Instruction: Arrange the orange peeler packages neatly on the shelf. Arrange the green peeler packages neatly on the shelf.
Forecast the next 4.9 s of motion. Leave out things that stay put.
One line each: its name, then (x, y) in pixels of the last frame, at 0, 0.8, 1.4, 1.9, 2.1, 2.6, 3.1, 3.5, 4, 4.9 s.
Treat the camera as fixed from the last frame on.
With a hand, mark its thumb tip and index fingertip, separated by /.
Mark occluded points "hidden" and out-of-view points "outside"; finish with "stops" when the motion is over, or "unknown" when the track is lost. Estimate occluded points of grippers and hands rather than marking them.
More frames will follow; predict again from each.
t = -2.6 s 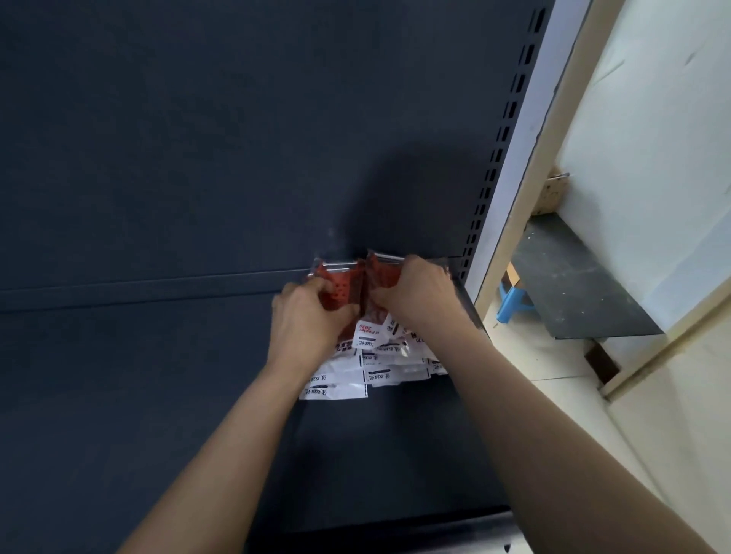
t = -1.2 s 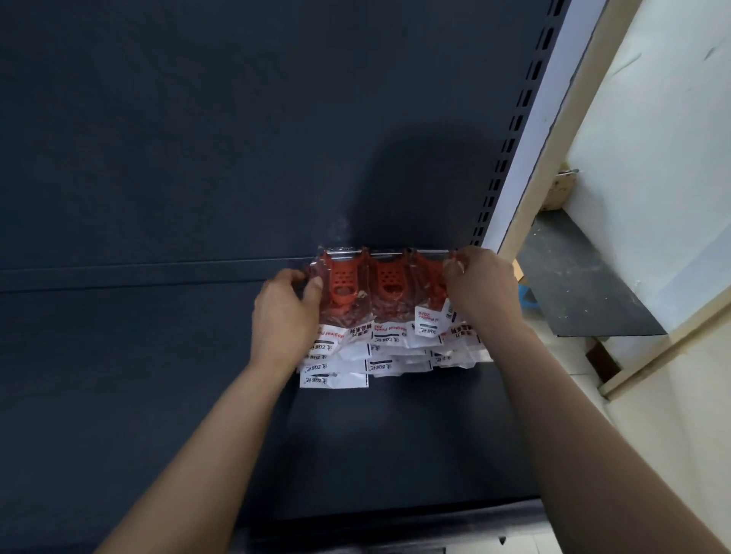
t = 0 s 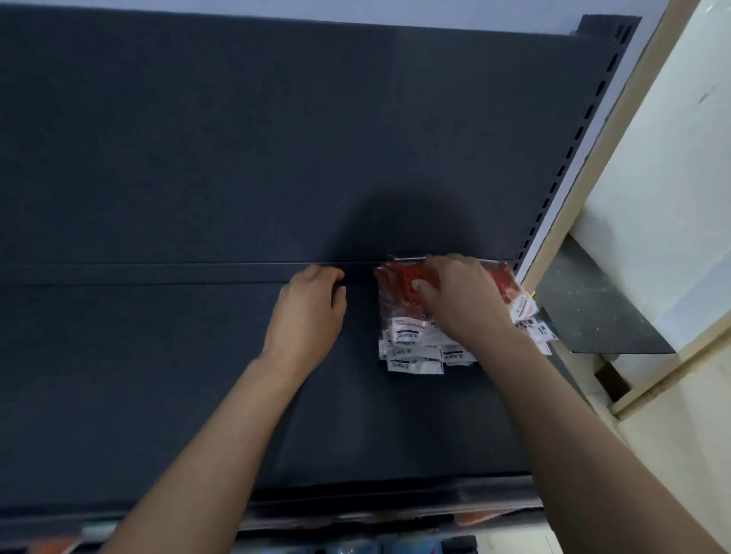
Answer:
stack of orange peeler packages: (451, 311) (363, 310) stops
left hand: (338, 283)/(338, 270) outside outside outside outside outside outside outside outside outside
right hand: (416, 274)/(424, 267) outside outside outside outside outside outside outside outside outside

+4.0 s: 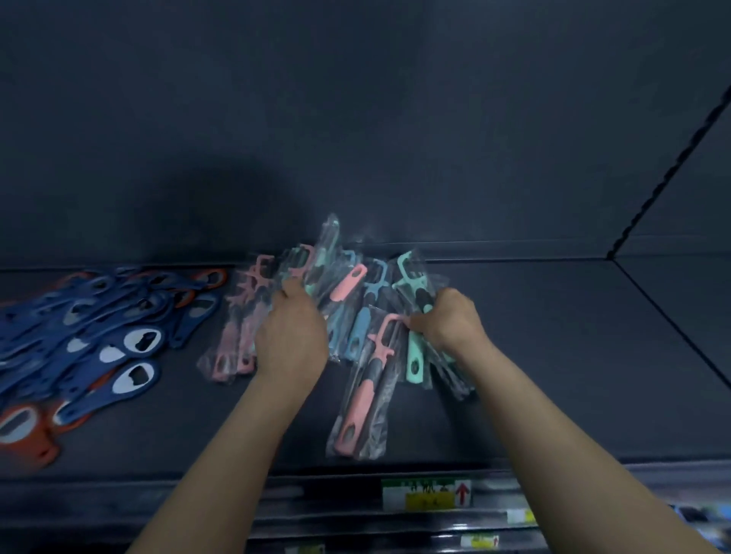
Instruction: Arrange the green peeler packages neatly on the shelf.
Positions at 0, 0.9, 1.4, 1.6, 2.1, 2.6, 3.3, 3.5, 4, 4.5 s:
bunch of green peeler packages: (425, 320) (418, 300) (415, 296) (408, 294) (419, 288) (404, 295) (449, 316) (468, 314) (610, 318) outside
bunch of green peeler packages: (314, 274) (306, 287) (309, 290) (304, 291) (292, 265) (279, 302) (279, 287) (272, 287) (515, 285) (709, 293)
left hand: (298, 312)/(288, 290) (302, 298)/(286, 294) (310, 313)/(293, 311) (305, 310)/(306, 306) (297, 285)/(283, 280) (273, 318)/(270, 320) (305, 313)/(287, 306) (295, 297)/(280, 304) (512, 315)/(517, 311) outside/(720, 307)
right hand: (400, 315)/(423, 318) (398, 289)/(412, 275) (389, 283)/(407, 265) (388, 283)/(402, 262) (397, 277)/(410, 262) (387, 281)/(397, 273) (415, 302)/(429, 291) (437, 300)/(447, 289) (588, 300)/(602, 292) outside

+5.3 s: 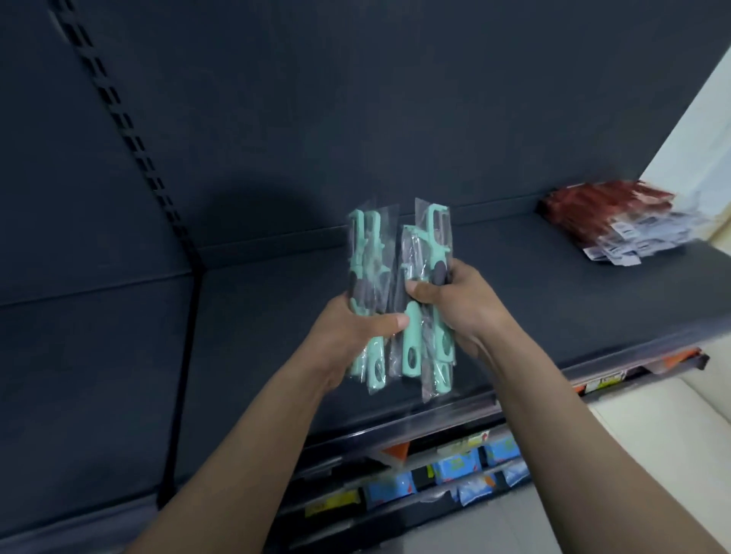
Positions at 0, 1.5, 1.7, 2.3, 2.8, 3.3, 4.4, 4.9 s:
bunch of green peeler packages: (428, 297) (560, 252) (557, 256) (566, 238) (569, 233) stops
bunch of green peeler packages: (370, 297) (516, 253) (514, 253) (510, 250) (524, 246) (517, 241) (501, 243) (500, 244)
green peeler package: hidden hidden hidden hidden hidden (568, 243) (553, 241) (559, 235)
left hand: (412, 320)/(403, 299) (538, 265)/(534, 254) (539, 265)/(527, 255) (534, 258)/(524, 246) (548, 255)/(537, 245) (544, 238)/(531, 241) (536, 248)/(509, 248) (530, 251)/(509, 250)
right hand: (405, 285)/(435, 280) (543, 245)/(560, 230) (548, 246)/(557, 229) (578, 247)/(559, 241) (568, 236)/(551, 232) (543, 255)/(535, 250) (544, 250)/(541, 247) (551, 243)/(544, 245)

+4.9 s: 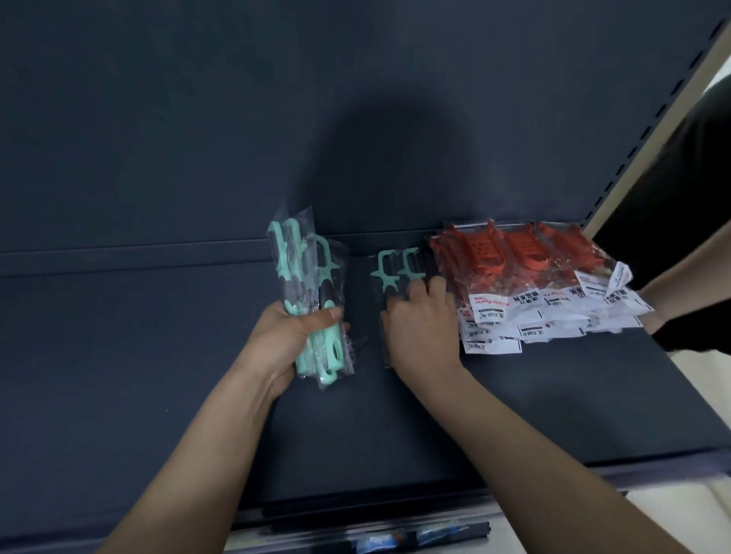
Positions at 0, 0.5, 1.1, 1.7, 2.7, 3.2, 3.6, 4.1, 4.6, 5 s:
bunch of green peeler packages: (311, 299) (318, 298) (308, 300) (291, 296) (300, 303) (301, 301) (284, 298) (275, 299) stops
green peeler package: hidden hidden (345, 302) (363, 309) (381, 304) stops
green peeler package: hidden hidden hidden hidden hidden (333, 319) (334, 304) (348, 309) (350, 306) (355, 305)
left hand: (342, 316)/(335, 307) (351, 316)/(341, 305) (337, 305)/(346, 302) (318, 308)/(324, 303) (326, 314)/(329, 308) (331, 317)/(338, 310) (315, 303)/(321, 304) (305, 307)/(305, 301) stops
right hand: (395, 306)/(397, 303) (402, 304)/(402, 301) (347, 308)/(351, 297) (362, 311)/(368, 301) (390, 306)/(385, 300) (327, 305)/(335, 298) (324, 321)/(340, 310) (334, 318)/(349, 305) (355, 308)/(356, 297) (362, 309)/(361, 303)

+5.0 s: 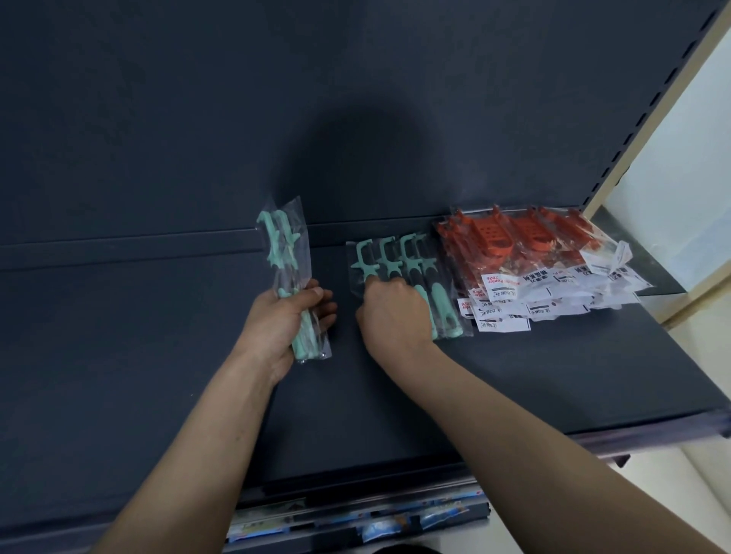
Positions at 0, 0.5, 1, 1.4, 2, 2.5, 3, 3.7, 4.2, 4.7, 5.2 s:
bunch of green peeler packages: (295, 283) (308, 284) (289, 277) (280, 275) (280, 289) (302, 298) (325, 292) (335, 293) stops
green peeler package: hidden hidden (324, 276) (338, 278) (346, 291) (348, 292) (357, 294) stops
left hand: (323, 292)/(322, 285) (334, 283)/(335, 290) (322, 293)/(329, 281) (316, 282)/(310, 284) (280, 296)/(293, 289) (306, 300)/(298, 295) (331, 292)/(326, 289) (336, 292)/(337, 277) (335, 288)/(335, 274) (300, 317)/(294, 295) outside
right hand: (377, 292)/(375, 287) (376, 289)/(377, 283) (321, 281)/(333, 261) (337, 280)/(349, 265) (352, 299)/(346, 287) (347, 282)/(352, 285) (373, 281)/(375, 284) (389, 288)/(390, 283) (407, 285)/(401, 291) (344, 317)/(341, 292) (56, 435)/(79, 379)

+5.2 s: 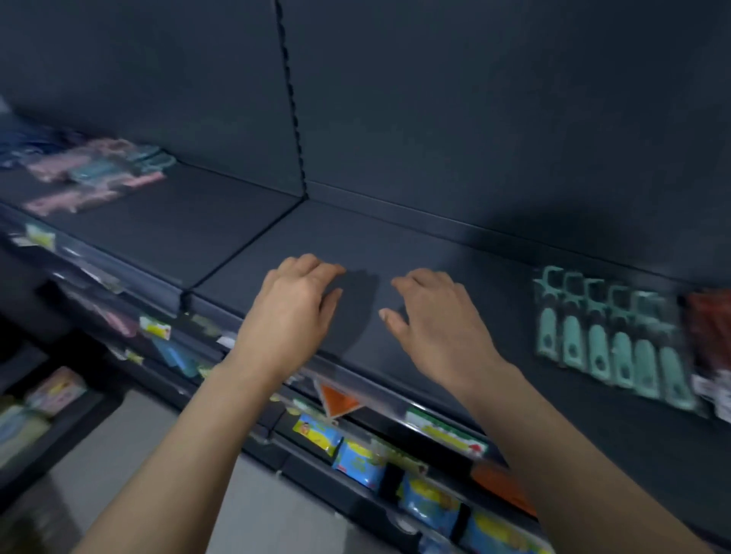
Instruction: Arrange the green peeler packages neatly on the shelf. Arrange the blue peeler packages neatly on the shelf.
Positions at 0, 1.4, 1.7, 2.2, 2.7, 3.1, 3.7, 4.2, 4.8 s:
green peeler package: hidden hidden hidden (67, 141) (67, 141) (65, 151) (58, 143) (60, 131) (81, 151)
bunch of blue peeler packages: (120, 166) (120, 166) (120, 166) (120, 166) (120, 166) (129, 171) (129, 170) (130, 154) (135, 172)
left hand: (334, 287)/(338, 266) (9, 180)/(20, 171) (29, 163)/(42, 156) (70, 154)/(80, 154) (83, 159)/(84, 159) (91, 167)/(94, 165) (96, 157)/(81, 153) (98, 146)/(89, 147) (102, 162)/(112, 163)
right hand: (377, 301)/(386, 277) (51, 179)/(70, 176) (64, 169)/(87, 167) (92, 161)/(114, 163) (100, 161)/(139, 157) (111, 166)/(148, 168) (121, 160)/(126, 165) (121, 144)/(137, 145) (126, 158)/(146, 157)

